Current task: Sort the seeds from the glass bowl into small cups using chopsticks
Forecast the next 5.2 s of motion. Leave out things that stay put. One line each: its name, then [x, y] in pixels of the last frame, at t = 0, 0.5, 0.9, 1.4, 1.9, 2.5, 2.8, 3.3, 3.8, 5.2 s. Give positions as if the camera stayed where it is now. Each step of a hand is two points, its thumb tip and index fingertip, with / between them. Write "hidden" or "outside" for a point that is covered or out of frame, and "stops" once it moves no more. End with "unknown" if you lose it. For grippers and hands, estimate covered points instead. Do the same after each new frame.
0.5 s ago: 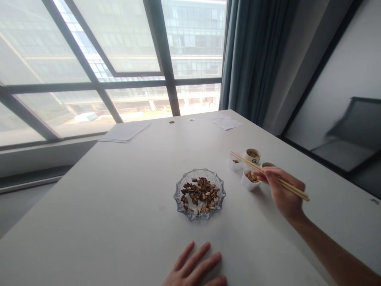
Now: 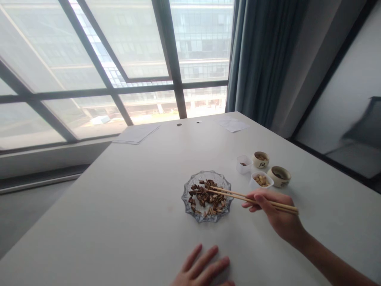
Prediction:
pair of wooden chopsticks: [253, 200] [253, 202] [276, 180] [283, 172] [264, 189] [247, 204] [247, 204] [251, 199] [287, 173] [255, 205]
dark brown seed: hidden hidden [230, 163] [242, 159] hidden hidden hidden hidden hidden hidden
right hand: [255, 194]/[247, 199] [255, 194]/[247, 200] [283, 169]/[271, 175] [291, 163]/[281, 169] [272, 179]/[261, 186] [249, 196]/[242, 204] [251, 194]/[243, 203] [259, 188]/[250, 198] [293, 163]/[283, 170] [249, 199]/[248, 214]

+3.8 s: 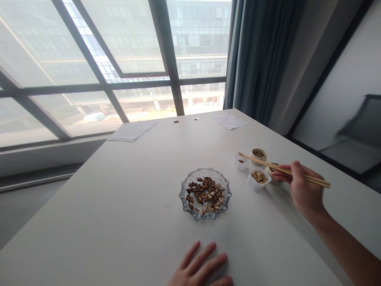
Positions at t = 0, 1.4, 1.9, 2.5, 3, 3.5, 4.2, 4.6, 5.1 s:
pair of wooden chopsticks: [284, 170] [252, 202] [249, 201] [285, 170] [272, 177] [238, 195] [255, 187] [282, 171] [277, 172]
dark brown seed: hidden hidden hidden hidden hidden hidden [214, 174] [242, 152] hidden
right hand: [290, 160]/[281, 167] [247, 196]/[245, 210] [246, 197]/[237, 203] [292, 159]/[279, 166] [277, 169]/[266, 173] [241, 190]/[233, 195] [262, 178]/[251, 183] [290, 162]/[277, 167] [285, 164]/[274, 168]

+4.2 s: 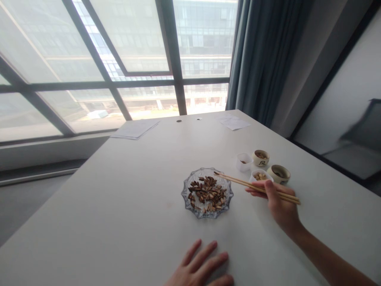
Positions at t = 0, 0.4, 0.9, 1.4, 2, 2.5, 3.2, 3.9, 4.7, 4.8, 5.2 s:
pair of wooden chopsticks: [258, 188] [285, 173] [279, 174] [250, 197] [242, 204] [243, 204] [272, 184] [278, 176] [245, 202] [246, 203] [258, 193]
dark brown seed: [216, 173] [245, 153] hidden hidden hidden hidden hidden hidden hidden hidden hidden
right hand: [265, 179]/[253, 184] [293, 164]/[280, 168] [288, 166]/[276, 170] [258, 188]/[247, 197] [245, 196]/[235, 205] [244, 198]/[237, 205] [277, 174]/[266, 178] [285, 168]/[274, 172] [249, 195]/[238, 201] [249, 194]/[238, 201] [266, 183]/[253, 189]

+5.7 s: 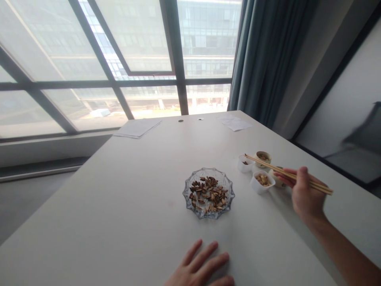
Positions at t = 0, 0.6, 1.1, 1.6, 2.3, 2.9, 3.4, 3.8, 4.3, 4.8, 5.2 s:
pair of wooden chopsticks: [288, 174] [286, 175] [248, 197] [242, 201] [261, 191] [283, 175] [281, 177] [253, 196] [249, 198] [251, 198] [254, 196]
dark brown seed: hidden hidden hidden hidden [217, 173] [243, 155] hidden hidden hidden hidden hidden
right hand: [300, 165]/[284, 171] [295, 167]/[282, 172] [255, 191]/[243, 197] [245, 196]/[235, 200] [268, 182]/[256, 187] [292, 167]/[280, 171] [289, 170]/[277, 173] [257, 189]/[248, 193] [250, 192]/[241, 195] [252, 191]/[245, 195] [258, 187]/[250, 193]

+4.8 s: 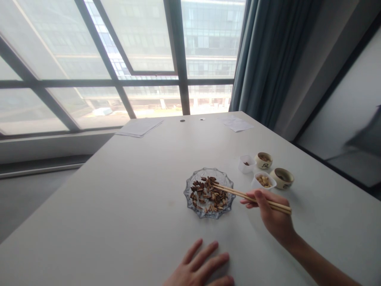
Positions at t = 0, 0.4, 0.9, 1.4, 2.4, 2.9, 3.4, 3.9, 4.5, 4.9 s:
pair of wooden chopsticks: [252, 199] [255, 196] [259, 190] [252, 195] [284, 176] [249, 197] [249, 199] [275, 187] [282, 183] [261, 195]
right hand: [253, 191]/[246, 196] [259, 188]/[251, 193] [268, 179]/[257, 187] [260, 184]/[251, 192] [293, 169]/[281, 174] [252, 191]/[243, 196] [250, 193]/[241, 197] [280, 178]/[268, 180] [286, 176]/[274, 178] [265, 189]/[254, 192]

